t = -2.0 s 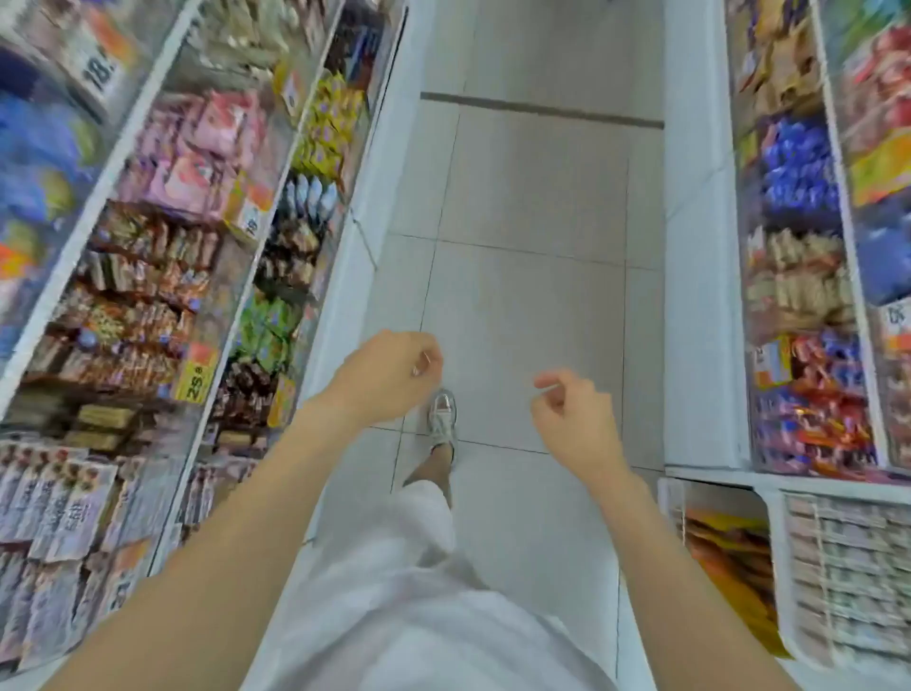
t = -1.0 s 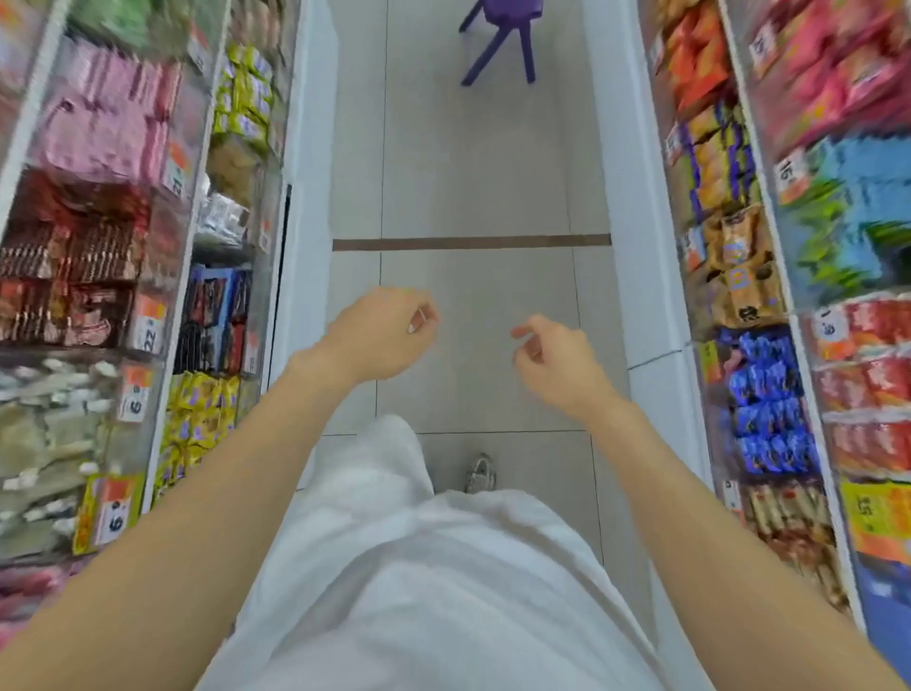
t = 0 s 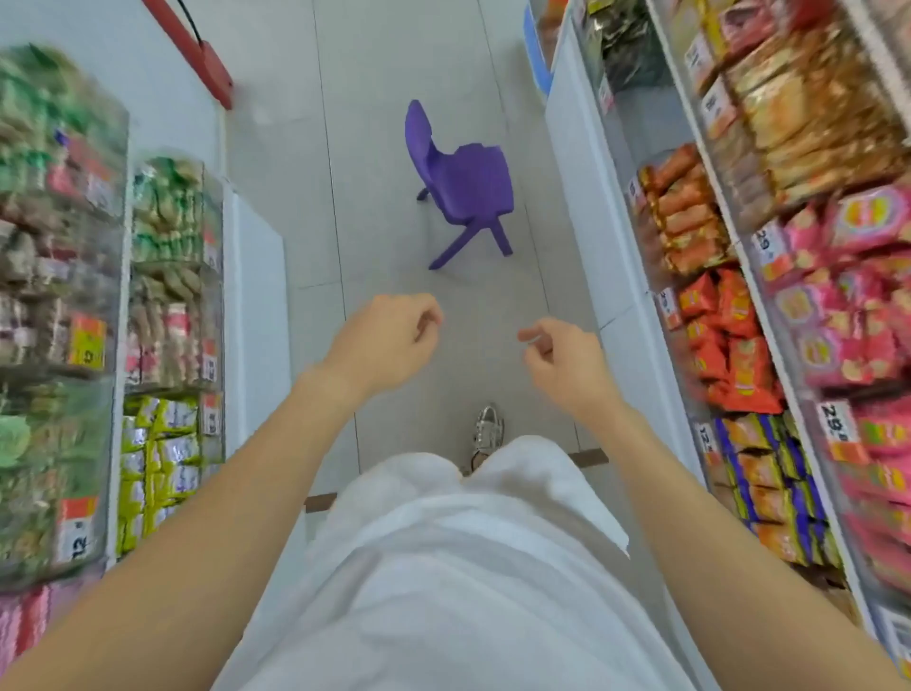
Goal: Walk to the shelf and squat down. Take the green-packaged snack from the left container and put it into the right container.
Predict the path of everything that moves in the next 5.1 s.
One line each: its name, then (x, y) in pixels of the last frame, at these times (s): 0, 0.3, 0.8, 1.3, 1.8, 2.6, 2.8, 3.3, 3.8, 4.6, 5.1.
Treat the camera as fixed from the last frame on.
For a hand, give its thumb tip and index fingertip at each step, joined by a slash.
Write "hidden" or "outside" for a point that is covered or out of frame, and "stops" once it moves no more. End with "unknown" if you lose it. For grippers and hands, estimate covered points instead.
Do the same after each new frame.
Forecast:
clear plastic bin with a pink item at its back: (649, 128) (649, 128) (649, 128) (649, 128) (649, 128) (649, 128) (649, 128) (651, 115) (640, 116) stops
clear bin of yellow and green snack packets: (626, 46) (626, 46) (626, 46) (626, 46) (626, 46) (626, 46) (626, 46) (626, 46) (626, 46) (618, 26) (617, 21)
left hand: (429, 324)/(437, 329) (407, 138)/(417, 146) outside outside outside (612, 71)/(622, 69) (608, 73)/(610, 77) (593, 81)/(609, 79) (585, 64)/(605, 55) (587, 30)/(591, 27) (584, 31)/(585, 31)
right hand: (537, 346)/(525, 339) (498, 164)/(488, 166) (515, 15)/(510, 18) (603, 3)/(599, 15) (614, 5)/(615, 13) (612, 106)/(611, 97) (613, 103)/(611, 96) (619, 124)/(626, 111) (602, 128)/(606, 115) (595, 65)/(600, 50) (593, 67)/(604, 31)

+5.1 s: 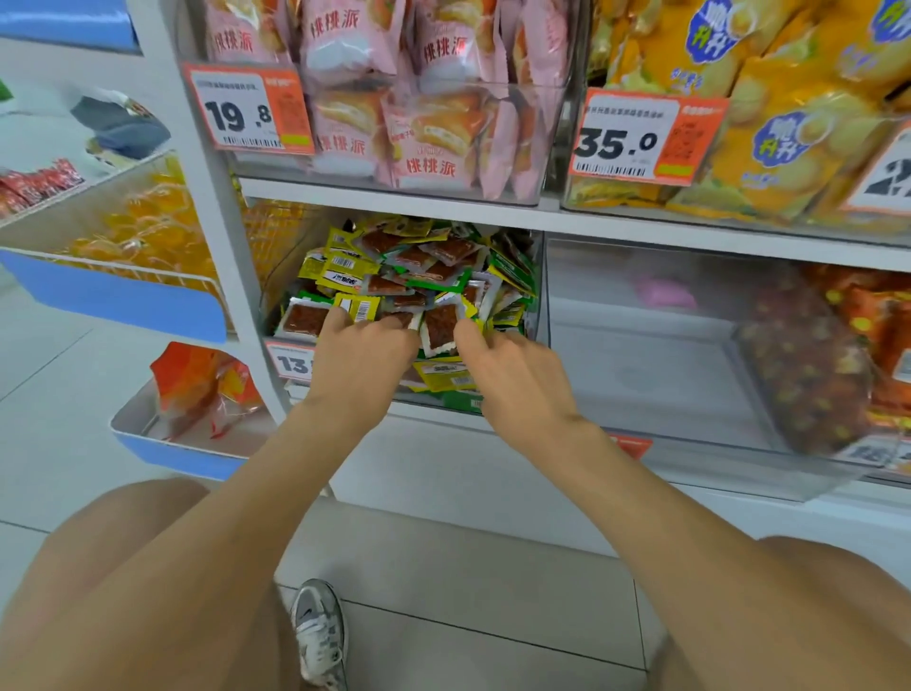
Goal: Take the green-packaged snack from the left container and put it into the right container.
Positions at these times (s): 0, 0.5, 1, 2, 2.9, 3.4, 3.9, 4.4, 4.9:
clear bin of yellow and green snack packets: (410, 311) (404, 319) (398, 340) stops
small stack of green snack packets: hidden hidden (516, 301) (510, 298) (542, 307) (527, 306) (508, 303) (496, 293) (521, 289)
yellow snack packet with clear back: (443, 326) (443, 326) (443, 326) (443, 326) (443, 326) (443, 326) (443, 326) (430, 323) (451, 361)
left hand: (387, 372)/(397, 370) (369, 360)/(393, 361) (385, 392)/(385, 396) (511, 303)/(502, 291) (525, 305)/(508, 275) (477, 371)/(446, 349) (429, 327)/(430, 317) (406, 313)/(405, 333) (444, 327)/(457, 320)
right hand: (511, 394)/(478, 333) (535, 407)/(502, 371) (503, 399)/(502, 396) (531, 293)/(513, 296) (529, 323)/(526, 294) (533, 321)/(528, 284) (519, 315)/(513, 283) (502, 304)/(504, 278) (515, 299)/(525, 272)

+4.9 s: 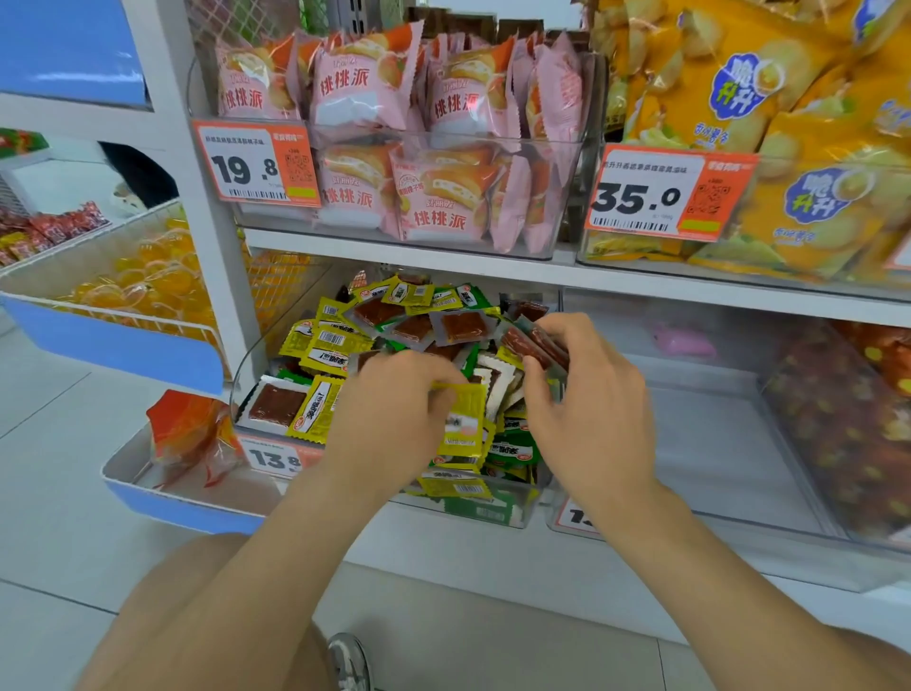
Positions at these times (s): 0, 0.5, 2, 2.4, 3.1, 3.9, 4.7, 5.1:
small stack of green snack packets: (535, 348) (529, 355) (567, 351) (614, 358) (584, 335) (630, 364) (633, 380) (607, 379)
left hand: (450, 385)/(465, 377) (425, 376)/(450, 312) (548, 370)/(554, 340) (489, 346)/(500, 330) (572, 343)/(593, 326) (604, 370)/(595, 351) (611, 385)/(641, 354) (582, 370)/(567, 332)
right hand: (528, 358)/(539, 330) (528, 370)/(531, 341) (547, 385)/(567, 334) (606, 368)/(623, 336) (597, 376)/(592, 332) (626, 372)/(642, 356) (630, 392)/(667, 306) (636, 399)/(628, 368)

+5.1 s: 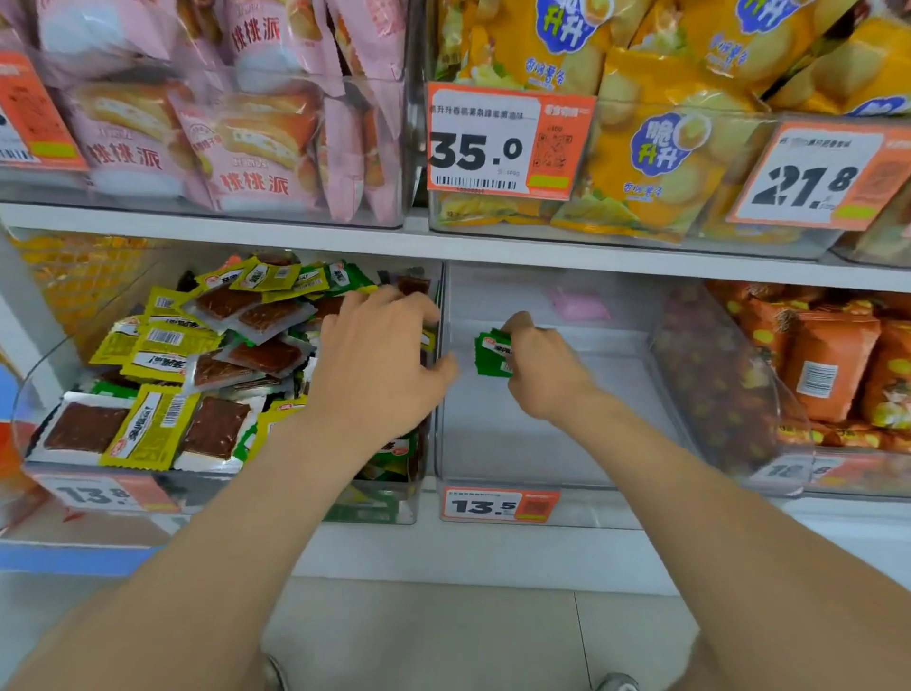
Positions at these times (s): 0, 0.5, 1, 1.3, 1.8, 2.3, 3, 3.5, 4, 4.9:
small stack of green snack packets: (498, 353) (470, 335) stops
bunch of green snack packets: hidden hidden hidden hidden hidden hidden (343, 283) (353, 303) (440, 324) (431, 335)
left hand: (455, 350)/(439, 308) (450, 350)/(445, 326) (450, 349)/(448, 328) (457, 342)/(451, 324) (277, 321)/(280, 287) (255, 301)/(238, 308) (252, 310)/(257, 289) (292, 336)/(300, 310) (369, 345)/(333, 327) (301, 329)/(316, 324)
right hand: (526, 371)/(518, 340) (500, 349)/(483, 319) (487, 329)/(505, 315) (496, 336)/(507, 319) (351, 350)/(338, 327) (303, 278)/(334, 289) (363, 307)/(336, 279) (388, 317)/(347, 276) (450, 340)/(451, 294) (438, 347)/(431, 311)

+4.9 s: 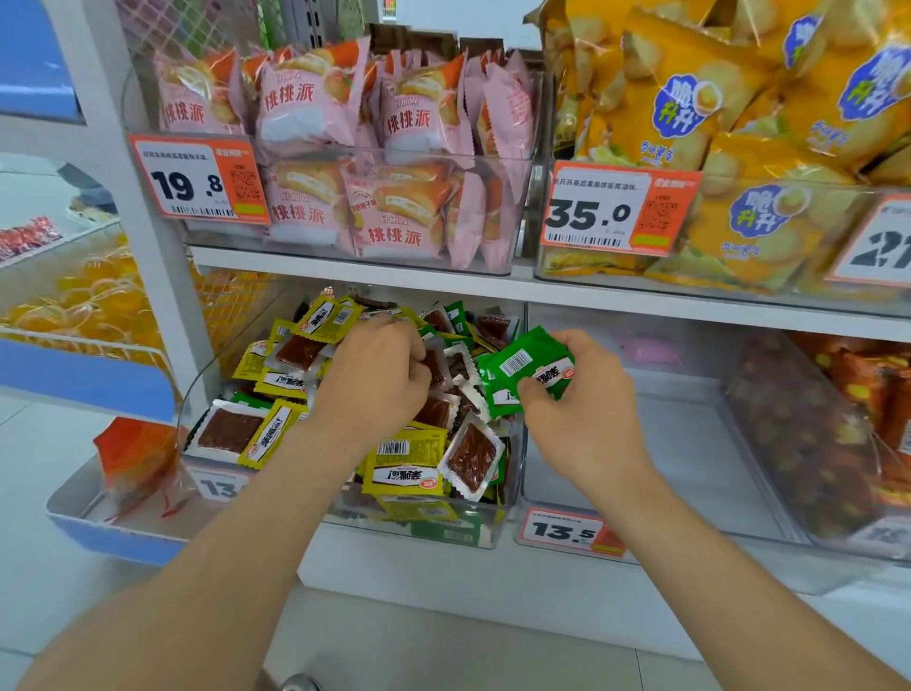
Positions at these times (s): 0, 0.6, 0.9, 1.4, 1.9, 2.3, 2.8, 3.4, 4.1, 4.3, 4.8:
bunch of green snack packets: (527, 370) (508, 368) (514, 369) (454, 427) (478, 380) (495, 356) (498, 371) (527, 355) (477, 356) (480, 355) (530, 358)
left hand: (406, 359)/(418, 355) (468, 374)/(462, 343) (460, 384)/(441, 356) (428, 326)/(420, 305) (418, 380)/(413, 354) (404, 328)/(413, 335) (446, 344)/(458, 330) (448, 346)/(467, 337) (454, 353)/(468, 346) (450, 327)/(464, 338) (491, 370)/(478, 342)
right hand: (532, 381)/(527, 349) (514, 377)/(513, 343) (521, 379)/(517, 342) (481, 439)/(426, 403) (499, 396)/(472, 346) (497, 362)/(504, 318) (489, 384)/(489, 351) (533, 366)/(536, 329) (536, 397)/(504, 367) (550, 408)/(512, 388) (541, 368)/(549, 345)

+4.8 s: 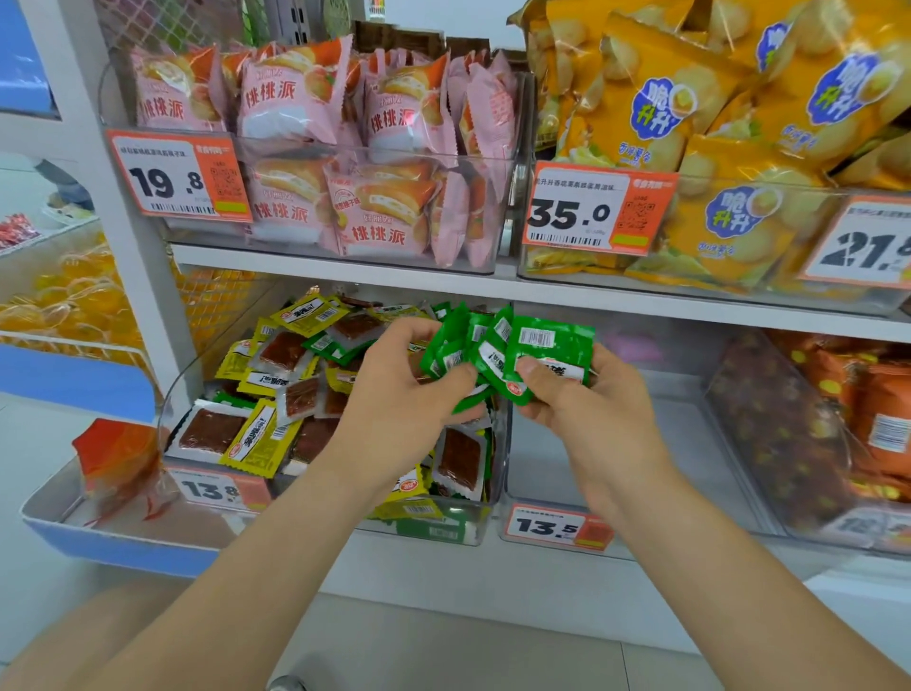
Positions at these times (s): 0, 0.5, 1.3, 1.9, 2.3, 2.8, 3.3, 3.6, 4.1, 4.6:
bunch of green snack packets: (512, 356) (507, 360) (495, 374) (583, 373) (588, 383) (525, 380) (529, 387) (532, 388) (535, 390) (530, 384)
left hand: (474, 368)/(461, 340) (492, 390)/(472, 339) (471, 344)/(494, 350) (565, 381)/(566, 349) (519, 366)/(509, 341) (521, 385)/(509, 363) (518, 384)/(511, 359) stops
right hand: (524, 365)/(531, 343) (521, 357)/(542, 366) (481, 402)/(497, 327) (572, 383)/(600, 319) (591, 400)/(586, 363) (546, 415)/(529, 369) (546, 387)/(553, 368) (543, 388)/(566, 380) (547, 378)/(561, 370) (549, 398)/(546, 389)

